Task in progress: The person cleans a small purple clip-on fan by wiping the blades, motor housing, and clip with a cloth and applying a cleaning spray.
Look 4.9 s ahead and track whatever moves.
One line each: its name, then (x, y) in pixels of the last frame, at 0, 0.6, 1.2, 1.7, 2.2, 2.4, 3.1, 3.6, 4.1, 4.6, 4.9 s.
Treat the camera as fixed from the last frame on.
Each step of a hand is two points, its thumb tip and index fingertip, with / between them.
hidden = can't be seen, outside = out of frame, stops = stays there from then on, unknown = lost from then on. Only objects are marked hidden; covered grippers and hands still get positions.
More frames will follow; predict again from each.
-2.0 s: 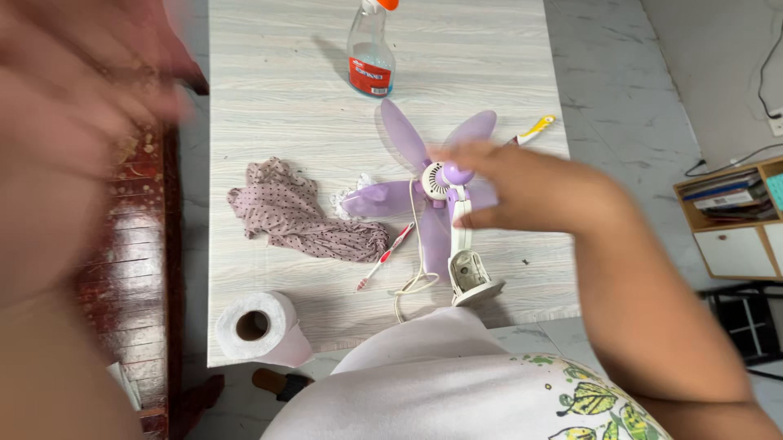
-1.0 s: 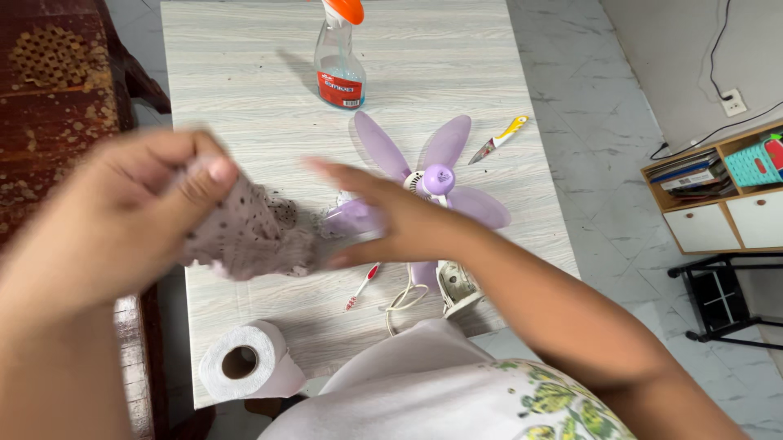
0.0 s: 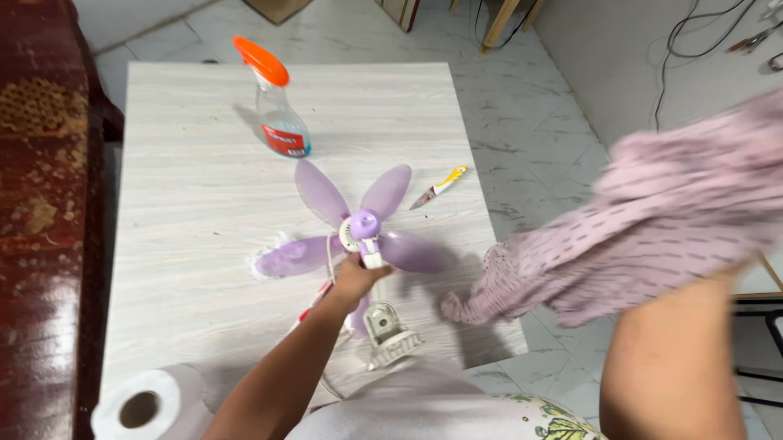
purple clip-on fan: (363, 242) (381, 221) (379, 199) (405, 198) (395, 205) (388, 201) (397, 204) (390, 189) (403, 203) (402, 192) (401, 186)
pink polka-dot cloth: (624, 232) (442, 258) (438, 265) (450, 266) (441, 242) (453, 255) (445, 228) (456, 190) (452, 246) (442, 243) (458, 218)
left hand: (389, 272)/(377, 261) (425, 262)/(411, 221) (426, 244)/(408, 219) (435, 266)/(414, 215) (439, 266)/(410, 220) (426, 263)/(400, 223) (432, 269)/(414, 235) (425, 256)/(412, 213) (428, 262)/(412, 223) (427, 255)/(409, 209) (430, 245)/(414, 207)
right hand: (560, 161)/(563, 135) (395, 215)/(397, 192) (419, 205)/(409, 202) (444, 226)/(432, 207) (441, 220)/(436, 216) (455, 212)/(450, 205) (441, 222)/(433, 215) (433, 214)/(435, 183) (473, 174)/(456, 174) (435, 218)/(425, 213) (455, 212)/(446, 211)

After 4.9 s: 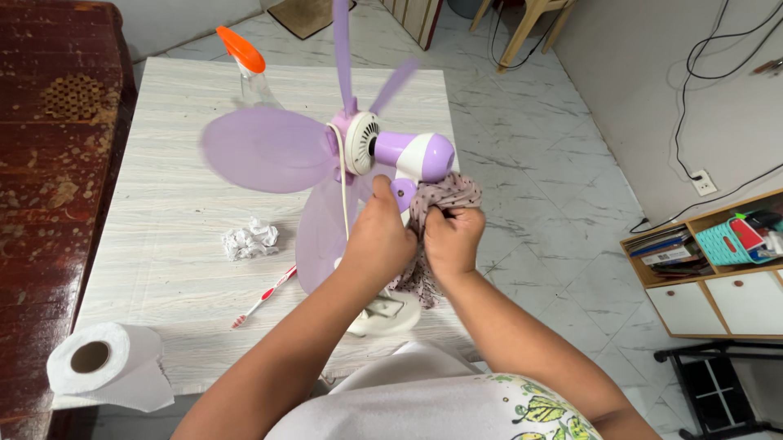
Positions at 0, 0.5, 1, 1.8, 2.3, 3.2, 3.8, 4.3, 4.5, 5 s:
purple clip-on fan: (373, 169) (370, 159) (332, 128) (304, 103) (300, 108) (345, 140) (391, 135) (358, 129) (341, 128) (344, 143)
pink polka-dot cloth: (434, 208) (431, 186) (450, 231) (407, 251) (485, 242) (429, 233) (401, 295) (396, 277) (416, 266) (430, 228)
left hand: (402, 230)/(387, 192) (401, 220)/(388, 188) (394, 177)/(360, 141) (397, 129)/(348, 91) (376, 140)/(328, 106) (405, 210)/(389, 196) (420, 207)/(409, 175) (407, 180)/(393, 167) (398, 180)/(384, 171) (398, 207)/(386, 192)
right hand: (430, 201)/(421, 199) (420, 202)/(417, 190) (445, 221)/(444, 195) (418, 268)/(412, 255) (525, 208)/(495, 203) (431, 238)/(418, 228) (409, 305)/(434, 285) (397, 286)/(411, 260) (420, 274)/(418, 263) (426, 226)/(415, 219)

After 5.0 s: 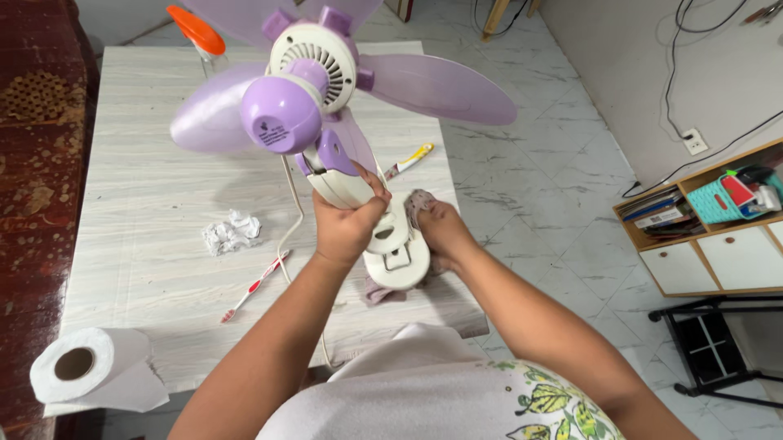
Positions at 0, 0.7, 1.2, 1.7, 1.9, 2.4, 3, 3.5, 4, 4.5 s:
purple clip-on fan: (321, 128) (304, 110) (330, 119) (311, 109) (338, 113) (298, 131) (294, 148) (378, 146) (418, 122) (409, 136)
pink polka-dot cloth: (417, 214) (416, 241) (415, 243) (420, 227) (417, 234) (406, 255) (412, 257) (409, 267) stops
left hand: (382, 195)/(368, 180) (360, 200)/(348, 169) (386, 189)/(381, 181) (365, 208)/(355, 173) (372, 212)/(366, 181) (378, 227)/(365, 207) (370, 249)/(367, 238) (403, 253)/(407, 248) (384, 275)/(365, 232) (272, 133)/(216, 102)
right hand: (413, 212)/(401, 204) (416, 218)/(404, 210) (412, 238)/(410, 210) (408, 216)/(401, 193) (408, 221)/(398, 199) (417, 229)/(413, 192) (425, 240)/(414, 221) (372, 205)/(374, 190) (383, 196)/(392, 167) (383, 203)/(389, 175)

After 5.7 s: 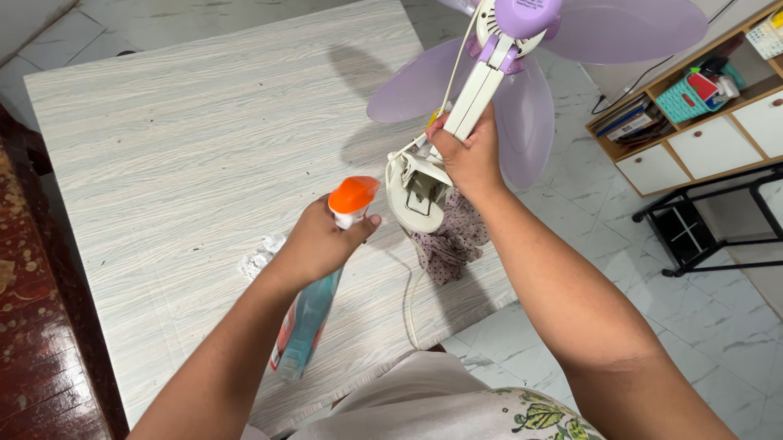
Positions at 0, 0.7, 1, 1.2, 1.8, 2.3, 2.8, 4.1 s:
purple clip-on fan: (499, 61) (514, 66) (515, 79) (513, 93) (511, 98) (520, 102) (507, 105) (473, 117)
spray bottle with orange nozzle: (316, 293) (330, 314) (258, 249) (219, 230) (212, 231) stops
red and white toothbrush: (279, 348) (279, 348) (279, 348) (279, 348) (326, 313) (386, 301) hidden (383, 322)
left hand: (380, 223)/(362, 214) (412, 260)/(398, 237) (307, 205)/(277, 159) (288, 204)/(268, 160) (329, 294)/(338, 291) (367, 276)/(372, 263) (411, 269)/(415, 270) (360, 291)/(355, 287)
right hand: (435, 131)/(456, 102) (441, 122)/(468, 98) (448, 136)/(470, 110) (446, 150)/(467, 125) (448, 160)/(468, 136) (449, 164)/(471, 137) (439, 175)/(466, 141) (428, 185)/(443, 144)

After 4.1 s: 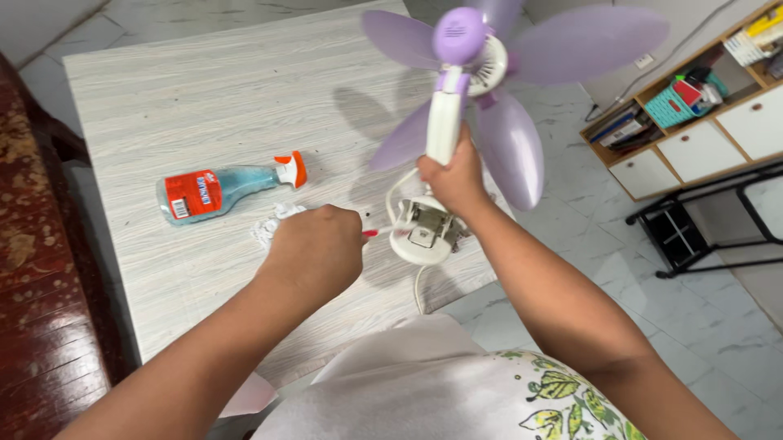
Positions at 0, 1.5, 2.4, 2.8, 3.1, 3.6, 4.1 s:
purple clip-on fan: (462, 95) (469, 104) (450, 102) (429, 116) (421, 122) (414, 110) (448, 95)
left hand: (358, 253)/(353, 252) (376, 245)/(379, 246) (331, 238)/(334, 238) (350, 217)/(347, 221) (367, 215)/(365, 212) (364, 226)/(363, 228) (353, 251)/(356, 253)
right hand: (422, 159)/(436, 122) (404, 152)/(443, 118) (402, 154)/(428, 115) (394, 157)/(408, 136) (388, 170)/(392, 146) (385, 168)/(394, 137) (401, 158)/(424, 124)

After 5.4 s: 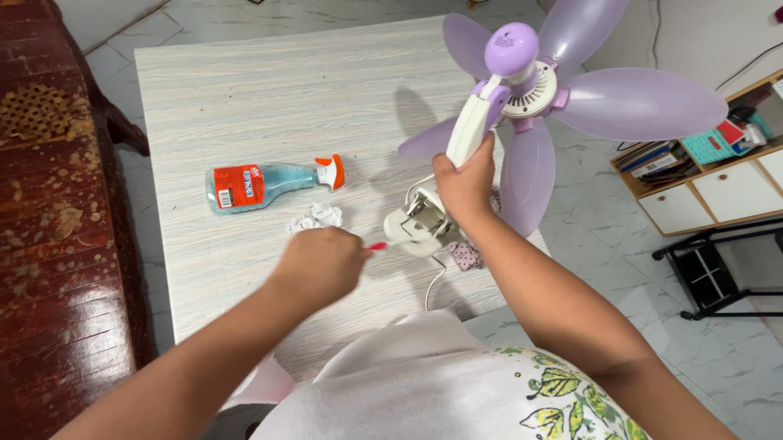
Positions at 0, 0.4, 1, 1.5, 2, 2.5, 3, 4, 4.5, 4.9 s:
purple clip-on fan: (504, 110) (477, 110) (445, 126) (464, 124) (444, 128) (460, 145) (463, 150) (438, 144) (445, 128) (448, 118)
red and white toothbrush: (379, 247) (362, 237) (370, 242) (333, 249) (398, 235) (406, 225) (427, 224) (469, 222) (434, 241) (434, 200)
left hand: (367, 257)/(350, 264) (346, 241)/(335, 242) (361, 247)/(336, 256) (316, 262)/(313, 277) (367, 247)/(369, 246) (378, 241)/(379, 240) (409, 233)/(409, 236) (437, 229)/(436, 229) (429, 250)/(404, 260) (447, 243)/(447, 245)
right hand: (439, 157)/(464, 130) (438, 179)/(453, 156) (422, 204)/(428, 181) (422, 170)/(438, 157) (407, 173)/(420, 151) (416, 175)/(430, 157) (419, 181)/(437, 163) (416, 183)/(412, 162) (426, 176)/(426, 150) (430, 172)/(433, 143)

